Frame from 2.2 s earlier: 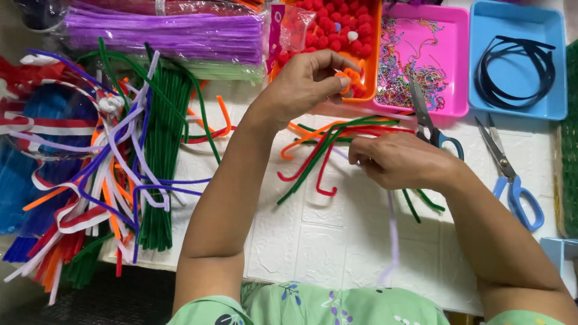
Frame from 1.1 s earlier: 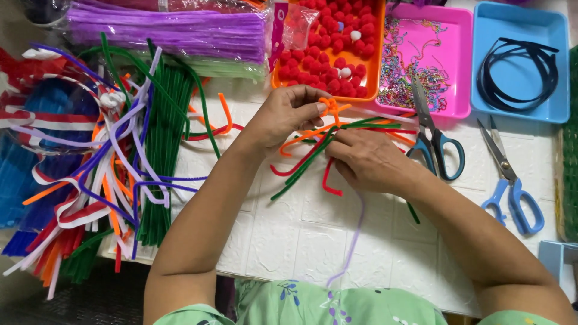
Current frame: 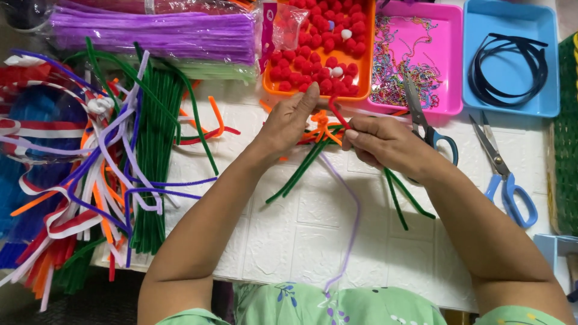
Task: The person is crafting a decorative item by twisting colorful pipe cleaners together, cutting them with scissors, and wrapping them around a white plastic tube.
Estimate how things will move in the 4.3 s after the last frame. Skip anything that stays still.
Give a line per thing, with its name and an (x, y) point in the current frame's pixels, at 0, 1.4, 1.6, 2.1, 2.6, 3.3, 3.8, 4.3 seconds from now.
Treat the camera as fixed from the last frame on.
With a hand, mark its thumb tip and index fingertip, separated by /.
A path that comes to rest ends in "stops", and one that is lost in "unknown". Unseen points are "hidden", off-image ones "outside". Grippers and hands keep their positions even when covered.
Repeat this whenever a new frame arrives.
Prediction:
red pipe cleaner: (344, 125) (330, 128) (353, 154) (366, 110) (359, 119) (356, 113) (357, 124) (361, 128)
left hand: (320, 86)/(336, 102) (322, 85)/(322, 79) (343, 96)/(340, 86) (358, 109)/(361, 91) (348, 109)/(352, 104) (344, 105)/(347, 98) (353, 113)/(361, 104) (357, 119)/(359, 110)
right hand: (346, 131)/(351, 153) (338, 144)/(351, 162) (365, 119)/(353, 114) (367, 115)/(364, 138) (366, 136)/(372, 139) (360, 130)/(369, 136) (363, 136)/(365, 140) (363, 134)/(367, 142)

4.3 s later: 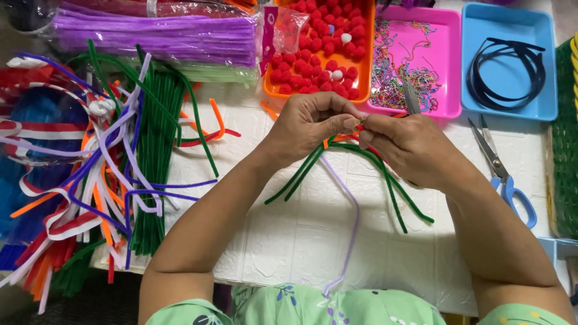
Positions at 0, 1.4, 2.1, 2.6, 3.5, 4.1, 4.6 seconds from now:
red pipe cleaner: (361, 131) (365, 124) (364, 135) (366, 135) (367, 133) (366, 120) (367, 117)
left hand: (357, 122)/(360, 113) (363, 104)/(360, 104) (352, 132)/(351, 130) (355, 124)/(355, 122) (363, 124)/(360, 119) (366, 110)/(364, 113) (361, 107)/(358, 109)
right hand: (364, 136)/(368, 145) (371, 130)/(375, 133) (375, 138)/(381, 144) (376, 137)/(381, 139) (372, 133)/(377, 137) (364, 130)/(371, 136) (370, 126)/(375, 130)

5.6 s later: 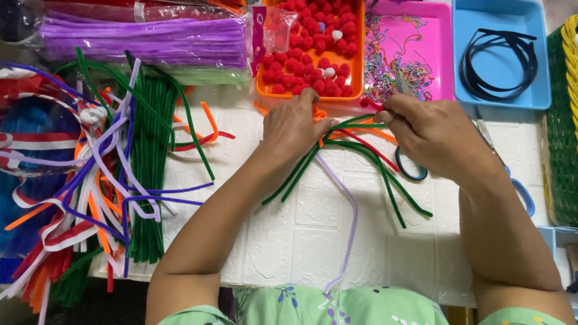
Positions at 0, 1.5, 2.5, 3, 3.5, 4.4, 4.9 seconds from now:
twisted orange pipe cleaner piece: (319, 116) (360, 110) (359, 106) (359, 106) (362, 108) (362, 102) (356, 108)
red pipe cleaner: (374, 106) (375, 115) (372, 112) (406, 121) (443, 131) (438, 132) hidden
left hand: (335, 121)/(313, 103) (360, 118)/(368, 90) (357, 113)/(362, 91) (357, 113)/(361, 93) (358, 114)/(366, 96) (355, 105)/(360, 86) (350, 96)/(355, 88)
right hand: (384, 114)/(387, 119) (376, 116)/(377, 133) (373, 110)/(367, 116) (369, 117)/(364, 107) (373, 114)/(371, 114) (372, 103)/(372, 92) (369, 112)/(365, 121)

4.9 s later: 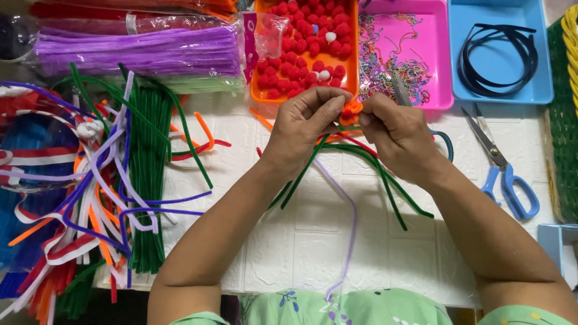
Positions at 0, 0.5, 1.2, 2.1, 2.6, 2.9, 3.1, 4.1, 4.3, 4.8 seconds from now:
twisted orange pipe cleaner piece: (351, 111) (358, 110) (359, 108) (352, 105) (346, 100) (347, 102) (350, 105) (357, 118) (356, 128) (355, 120)
red pipe cleaner: hidden hidden hidden (436, 132) (392, 126) (394, 126) (398, 126) (364, 118) (362, 124) (354, 113)
left hand: (344, 100)/(349, 92) (354, 107)/(361, 88) (362, 118)/(360, 94) (349, 106)/(345, 94) (340, 105)/(340, 92) (346, 107)/(346, 87) (348, 111)/(350, 92) (355, 118)/(359, 104) (354, 124)/(361, 113) (348, 112)/(359, 98)
right hand: (365, 114)/(361, 124) (371, 110)/(365, 120) (376, 105)/(371, 117) (363, 111)/(370, 115) unknown

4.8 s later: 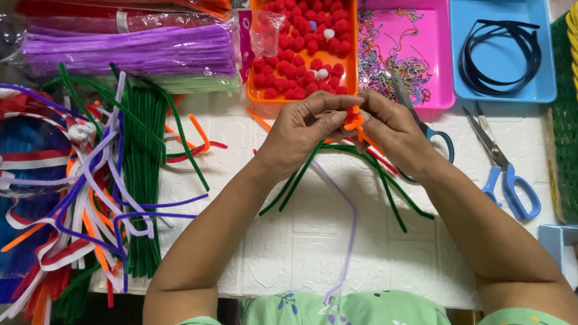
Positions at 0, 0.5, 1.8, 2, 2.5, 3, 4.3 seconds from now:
red pipe cleaner: (352, 114) (357, 128) (376, 131) (373, 130) (365, 128) (357, 126) hidden
left hand: (347, 113)/(358, 98) (347, 115)/(354, 101) (349, 114)/(349, 98) (350, 116)/(350, 100) (345, 117)/(346, 106) (349, 112)/(350, 99) (348, 113)/(351, 95)
right hand: (358, 114)/(343, 117) (357, 111)/(358, 129) (359, 110)/(360, 108) (360, 111)/(361, 113) (354, 119)/(353, 126) (357, 115)/(354, 108) (358, 113)/(355, 113)

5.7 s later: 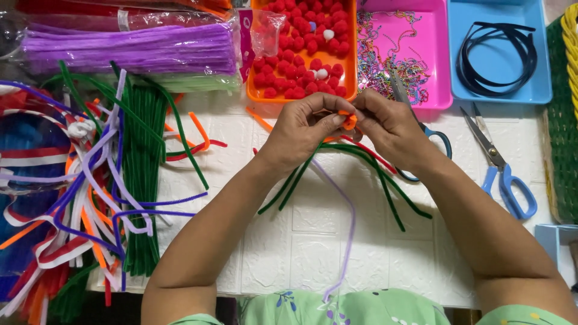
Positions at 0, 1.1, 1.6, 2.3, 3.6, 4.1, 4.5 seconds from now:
red pipe cleaner: hidden (370, 126) (369, 125) hidden hidden (359, 115) (390, 123)
left hand: (350, 115)/(357, 104) (346, 110)/(349, 100) (342, 116)/(347, 103) (343, 115)/(344, 94) (345, 116)/(344, 100) (351, 114)/(354, 102) (349, 112)/(349, 99)
right hand: (354, 111)/(351, 120) (354, 111)/(356, 112) (353, 114)/(355, 113) (354, 114)/(356, 114) (359, 125)/(356, 121) (362, 118)/(356, 116) (360, 110)/(366, 107)

